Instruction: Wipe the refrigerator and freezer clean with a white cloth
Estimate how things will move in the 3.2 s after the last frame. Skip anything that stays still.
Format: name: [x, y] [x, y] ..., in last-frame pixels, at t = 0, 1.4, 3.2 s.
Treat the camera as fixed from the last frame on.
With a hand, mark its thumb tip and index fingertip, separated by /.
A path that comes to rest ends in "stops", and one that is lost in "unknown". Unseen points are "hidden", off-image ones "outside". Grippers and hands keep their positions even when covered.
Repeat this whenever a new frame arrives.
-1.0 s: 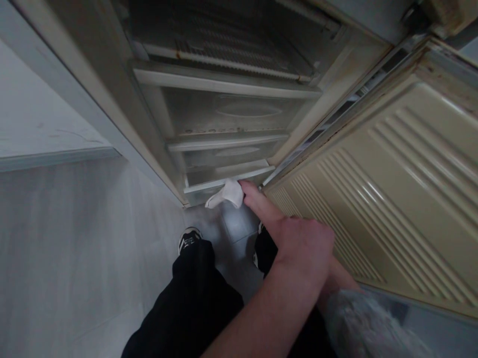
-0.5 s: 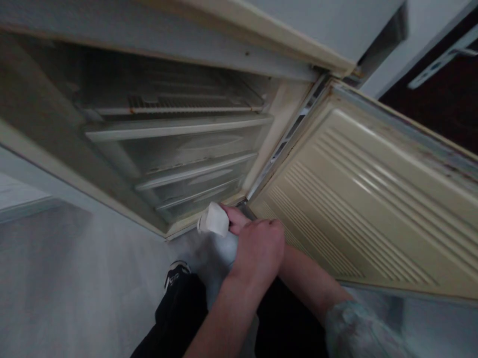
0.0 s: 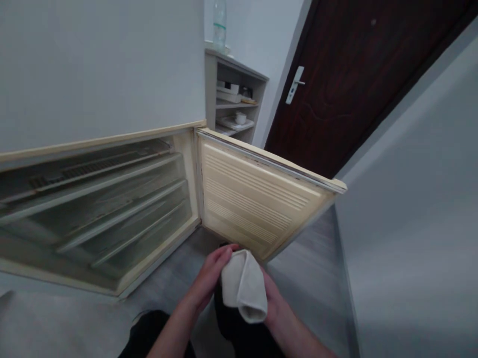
white cloth: [244, 284] outside [249, 168]
right hand: [244, 255]/[227, 264] [350, 329]/[305, 349] [244, 161]/[246, 160]

